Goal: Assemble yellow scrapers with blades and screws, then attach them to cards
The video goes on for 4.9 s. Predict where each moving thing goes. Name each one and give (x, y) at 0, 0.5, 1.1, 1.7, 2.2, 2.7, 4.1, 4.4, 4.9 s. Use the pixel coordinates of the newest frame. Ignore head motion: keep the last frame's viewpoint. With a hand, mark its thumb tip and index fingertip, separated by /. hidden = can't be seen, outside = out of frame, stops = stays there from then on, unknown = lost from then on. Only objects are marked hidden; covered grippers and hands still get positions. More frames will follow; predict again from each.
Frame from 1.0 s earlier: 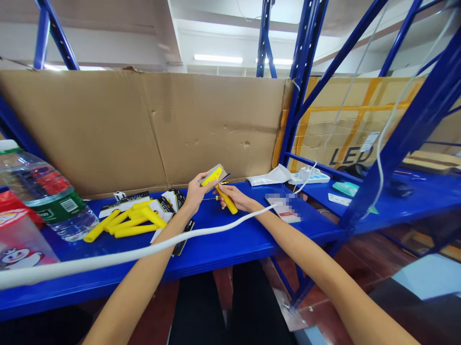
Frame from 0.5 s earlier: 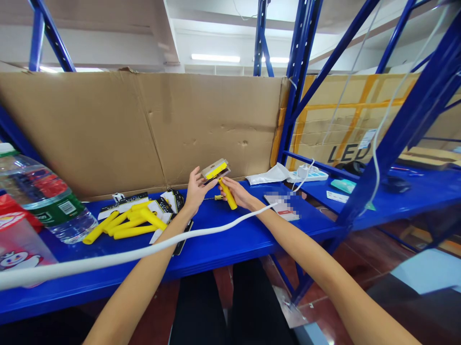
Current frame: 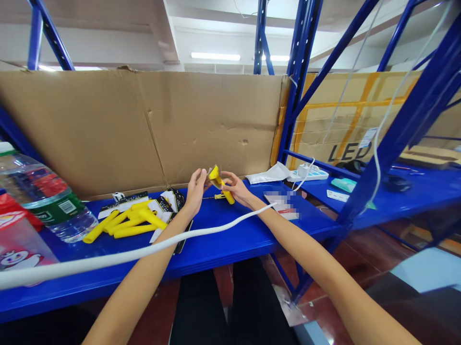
yellow scraper with black-and-white card: (221, 184) (223, 188) (221, 189) (235, 181) (224, 195) (190, 207) (206, 190) stops
yellow scraper with black-and-white card: (158, 221) (158, 221) (158, 221) (158, 221) (159, 228) (164, 216) (180, 192) stops
left hand: (206, 170)/(207, 170) (213, 174)/(211, 168) (208, 179)/(201, 173) (207, 176)/(203, 173) (164, 231)/(165, 225) (171, 214)/(169, 210) (204, 206)/(206, 199) (208, 210)/(213, 205) (210, 216)/(211, 221)
right hand: (222, 179)/(219, 176) (219, 182)/(216, 181) (216, 186)/(214, 187) (228, 174)/(229, 171) (217, 184)/(215, 183) (178, 197)/(179, 195) (230, 188)/(232, 183) (228, 178)/(229, 180) (223, 179)/(225, 184)

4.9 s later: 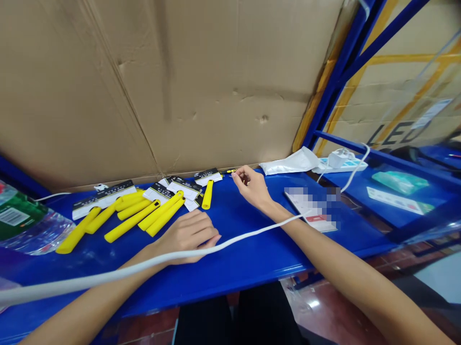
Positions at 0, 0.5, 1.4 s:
yellow scraper with black-and-white card: (169, 214) (169, 214) (181, 195)
yellow and black screwdriver: hidden (258, 185) (240, 179)
left hand: (216, 234)/(218, 240) (202, 225)/(205, 225) (184, 201)/(185, 190)
right hand: (233, 173)/(236, 179) (226, 182)/(225, 182) (236, 187)/(240, 178)

